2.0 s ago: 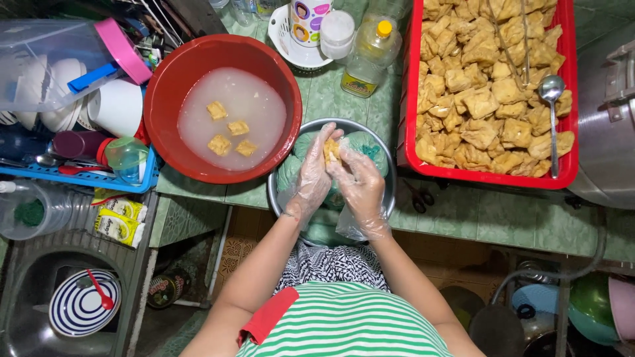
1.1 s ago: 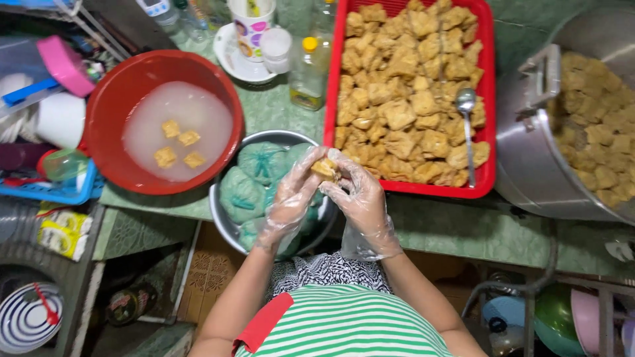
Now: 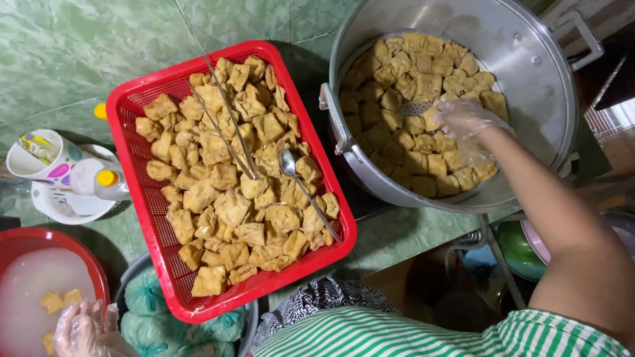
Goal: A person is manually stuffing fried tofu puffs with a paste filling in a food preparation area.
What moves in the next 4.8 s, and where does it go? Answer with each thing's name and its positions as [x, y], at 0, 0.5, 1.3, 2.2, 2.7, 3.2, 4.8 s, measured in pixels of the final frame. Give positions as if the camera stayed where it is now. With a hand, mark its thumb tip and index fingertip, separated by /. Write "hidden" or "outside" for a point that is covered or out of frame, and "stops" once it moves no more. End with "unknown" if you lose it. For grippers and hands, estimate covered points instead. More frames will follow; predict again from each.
fried tofu puff: [50, 342] [50, 342] [50, 342] [50, 342] [50, 342] [50, 342] [51, 316]
open green plastic bag of paste: [203, 317] [203, 317] [202, 307] [183, 297] [189, 301] [210, 294] [180, 315]
left hand: [83, 314]/[69, 312] [87, 332]/[77, 328] [175, 308]/[171, 295] [148, 296]/[169, 282] [181, 280]/[189, 271] [210, 269]/[208, 257] [65, 307]/[58, 301]
right hand: [437, 116]/[433, 106] [442, 98]/[449, 115] [185, 356]/[176, 354] [207, 263]/[214, 253] [189, 294]/[195, 276] [212, 288]/[214, 279] [208, 299]/[206, 287]

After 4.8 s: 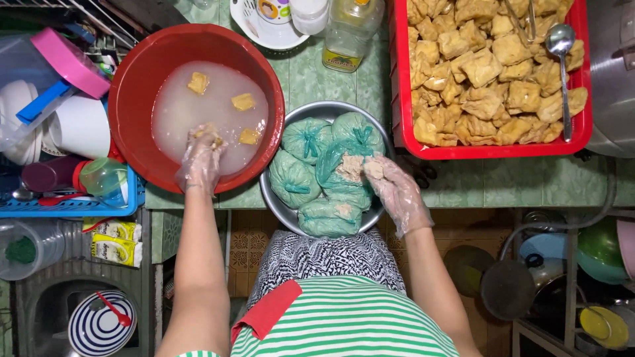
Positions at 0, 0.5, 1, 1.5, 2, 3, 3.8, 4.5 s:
fried tofu puff: [207, 135] [205, 132] [191, 118] [241, 127] [289, 140] [314, 140] [337, 167] outside
left hand: [216, 133]/[207, 126] [204, 134]/[197, 121] [193, 114]/[189, 106] [228, 122]/[229, 110] [284, 120]/[299, 107] [296, 125]/[319, 120] [332, 174]/[320, 153] [326, 128]/[318, 125]
right hand: [384, 164]/[378, 155] [362, 169]/[366, 161] [356, 169]/[361, 163] [337, 166]/[337, 148] [306, 147]/[297, 132] [310, 153]/[313, 145] [332, 182]/[338, 148] outside

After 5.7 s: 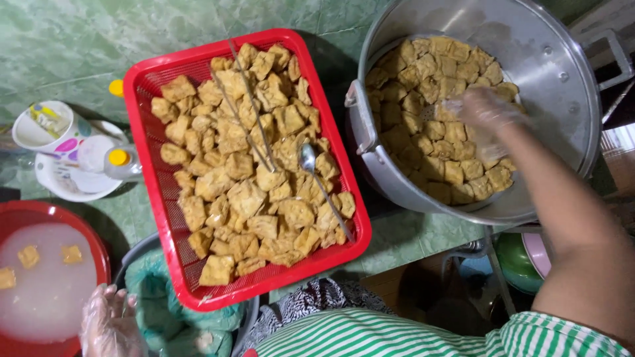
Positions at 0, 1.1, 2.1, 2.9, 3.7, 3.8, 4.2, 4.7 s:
fried tofu puff: [29, 257] [29, 257] hidden [48, 289] [9, 309] [3, 312] outside [51, 299]
open green plastic bag of paste: [199, 295] [199, 295] [203, 284] [216, 281] [216, 278] [216, 278] [202, 294] [194, 295]
left hand: [97, 295]/[102, 289] [44, 311]/[34, 303] [79, 277]/[66, 281] [44, 275]/[62, 272] [23, 299]/[11, 292] [14, 299]/[7, 288] outside [74, 290]/[66, 276]
right hand: [462, 117]/[454, 116] [168, 327]/[165, 318] [207, 294]/[216, 267] [221, 287]/[227, 268] [228, 274]/[232, 265] [232, 269]/[234, 263] [226, 284]/[230, 274] [158, 323]/[161, 300]

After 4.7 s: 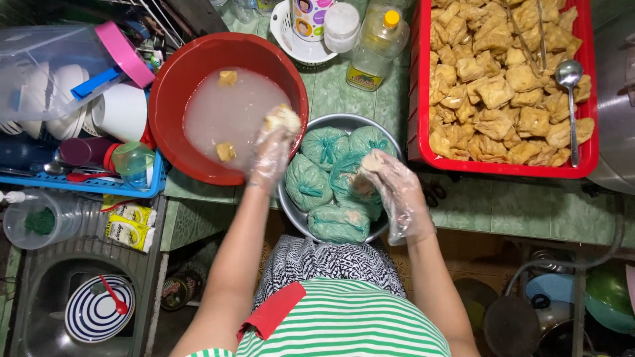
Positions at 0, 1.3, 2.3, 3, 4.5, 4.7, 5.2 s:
fried tofu puff: [281, 121] [338, 136] [358, 141] [527, 136] hidden hidden hidden
left hand: [288, 125]/[278, 114] [329, 131]/[337, 115] [337, 148]/[346, 124] [330, 149]/[327, 141] [275, 136]/[273, 133] [277, 139]/[278, 139] [243, 145]/[240, 140]
right hand: [379, 167]/[379, 153] [348, 142]/[353, 131] [350, 154]/[366, 141] [533, 146]/[526, 115] outside outside [536, 146]/[535, 138]

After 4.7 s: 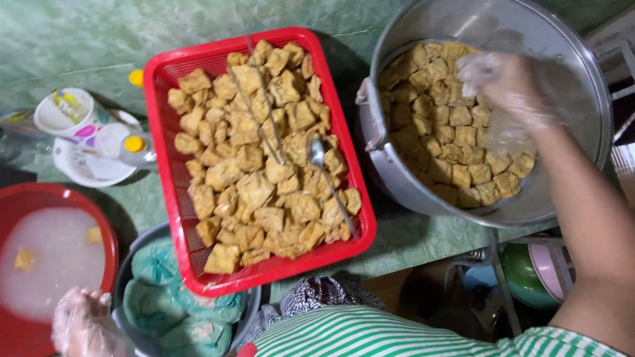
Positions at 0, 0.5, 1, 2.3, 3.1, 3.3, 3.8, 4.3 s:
fried tofu puff: [25, 259] [25, 259] [25, 259] hidden [29, 279] [40, 268] [22, 259] [45, 291]
open green plastic bag of paste: [213, 300] [213, 300] [205, 286] [210, 273] [226, 262] [227, 258] [220, 267] [218, 279]
left hand: [81, 291]/[80, 291] [52, 306]/[47, 301] [37, 283]/[21, 280] [104, 268]/[80, 265] [6, 277]/[32, 271] [38, 269]/[32, 257] [16, 264]/[8, 258] [31, 281]/[28, 281]
right hand: [463, 76]/[461, 73] [212, 315]/[208, 308] [207, 280]/[203, 274] [206, 284]/[210, 269] [232, 277]/[235, 267] [238, 274]/[238, 270] [233, 275]/[235, 265] [232, 286]/[237, 279]

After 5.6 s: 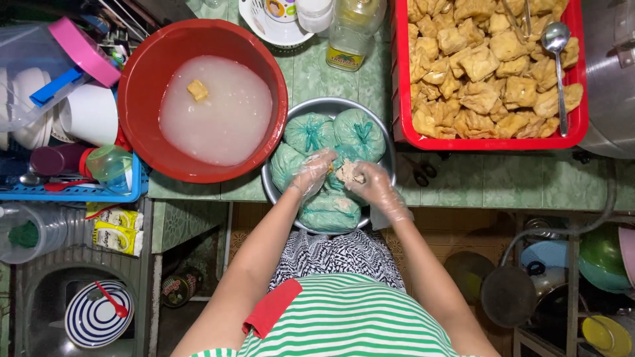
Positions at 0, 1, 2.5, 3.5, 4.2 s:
fried tofu puff: [328, 167] [303, 153] [317, 155] [327, 157] [331, 148]
open green plastic bag of paste: [346, 172] [345, 152] [352, 146] [350, 130] [350, 130]
left hand: [337, 159]/[339, 159] [301, 140]/[303, 137] [320, 160]/[314, 141] [325, 148]/[330, 129] [347, 157]/[336, 126]
right hand: [345, 183]/[353, 172] [356, 145]/[357, 137] [355, 152]/[355, 148] [338, 157]/[335, 145] [345, 152]/[348, 144]

